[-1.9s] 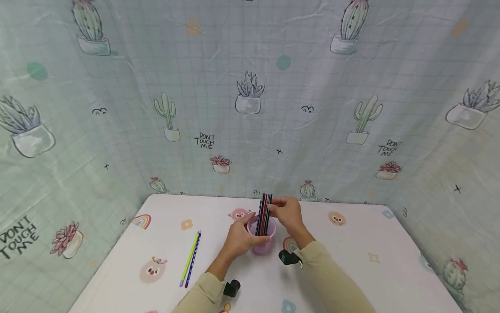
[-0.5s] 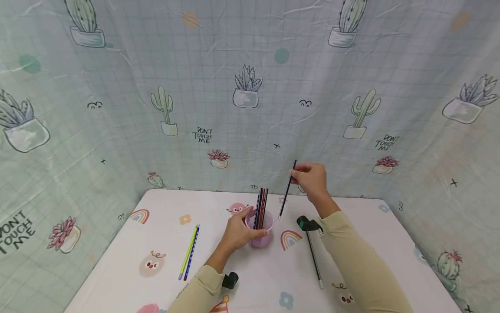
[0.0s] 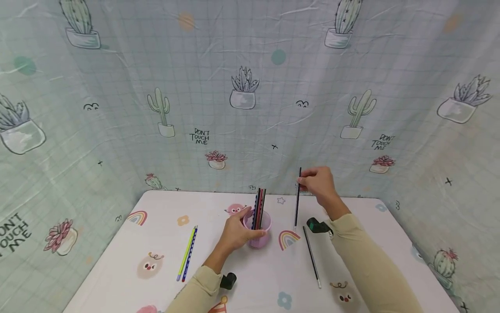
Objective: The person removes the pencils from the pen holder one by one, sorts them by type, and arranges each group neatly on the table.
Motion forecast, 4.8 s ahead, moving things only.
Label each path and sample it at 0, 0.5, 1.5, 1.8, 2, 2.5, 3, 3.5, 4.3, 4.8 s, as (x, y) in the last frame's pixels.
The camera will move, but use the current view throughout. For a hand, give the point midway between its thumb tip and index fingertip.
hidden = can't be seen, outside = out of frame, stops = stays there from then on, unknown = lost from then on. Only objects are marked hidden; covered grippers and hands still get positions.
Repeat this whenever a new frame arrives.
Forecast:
dark striped pencil with eraser: (298, 198) (310, 213) (319, 231) (319, 234) (319, 237) (320, 241) (318, 244) (317, 249) (316, 253) (315, 255)
right hand: (298, 177) (305, 189) (309, 208) (309, 211) (308, 214) (309, 218) (309, 222) (308, 225) (308, 231) (308, 234)

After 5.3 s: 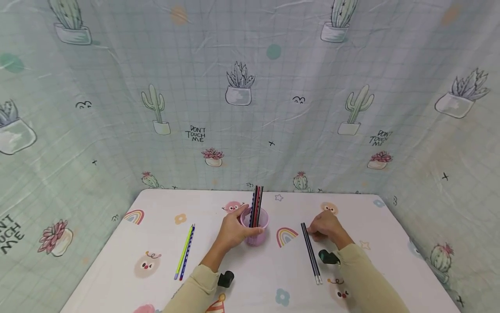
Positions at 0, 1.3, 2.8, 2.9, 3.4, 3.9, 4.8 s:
red pencil: (257, 207) (257, 207) (257, 207) (257, 207) (260, 203) (261, 201) (245, 182)
left hand: (254, 217) (253, 217) (258, 202) (259, 203) (258, 204) (259, 205) (243, 175)
right hand: (309, 230) (253, 225) stops

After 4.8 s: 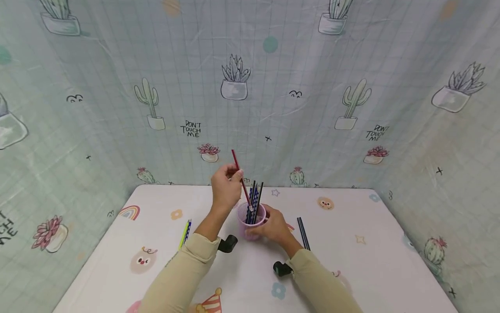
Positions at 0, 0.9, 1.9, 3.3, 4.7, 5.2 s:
red pencil: (241, 179) (197, 197) (173, 218) (165, 238) (195, 220) (240, 192)
left hand: (239, 171) (196, 183) (176, 205) (170, 224) (196, 207) (240, 181)

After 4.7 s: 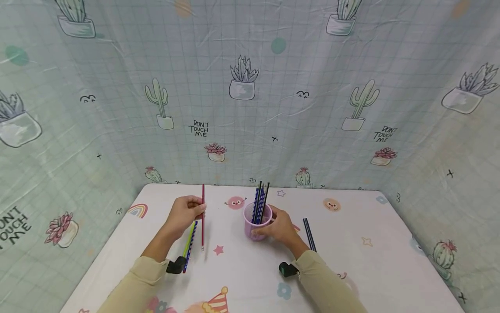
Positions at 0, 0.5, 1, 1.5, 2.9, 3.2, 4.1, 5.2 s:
red pencil: (203, 217) (248, 189) (272, 205) stops
blue patterned pencil: hidden hidden (256, 204) (254, 204) (202, 198) (193, 205) (176, 230) (177, 243)
left hand: (203, 205) (247, 180) (252, 192) (255, 192) (202, 181) (195, 189) (180, 213) (182, 228)

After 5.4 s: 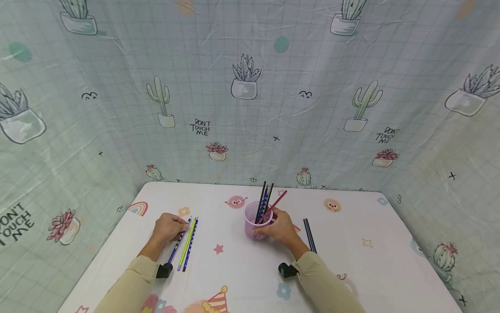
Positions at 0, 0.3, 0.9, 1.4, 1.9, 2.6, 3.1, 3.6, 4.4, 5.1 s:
red pencil: (273, 207) (273, 207) (273, 207) (273, 207) (273, 207) (273, 207) (272, 206) (276, 199) (315, 191) (321, 213)
left hand: (185, 228) (186, 229) (194, 221) (231, 212) (254, 214) stops
right hand: (256, 222) (256, 223) (256, 222) (256, 222) (258, 221) (260, 220) (278, 197) (287, 182) (320, 167) (316, 187)

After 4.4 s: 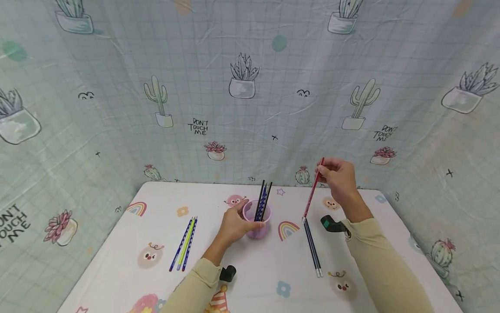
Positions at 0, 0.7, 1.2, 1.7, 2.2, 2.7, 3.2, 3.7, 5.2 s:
red pencil: (313, 190) (320, 212) (321, 225) (322, 233) (319, 242) (317, 244) stops
right hand: (318, 165) (314, 186) (312, 201) (313, 210) (311, 218) (310, 220) (310, 222) (309, 224) (254, 221)

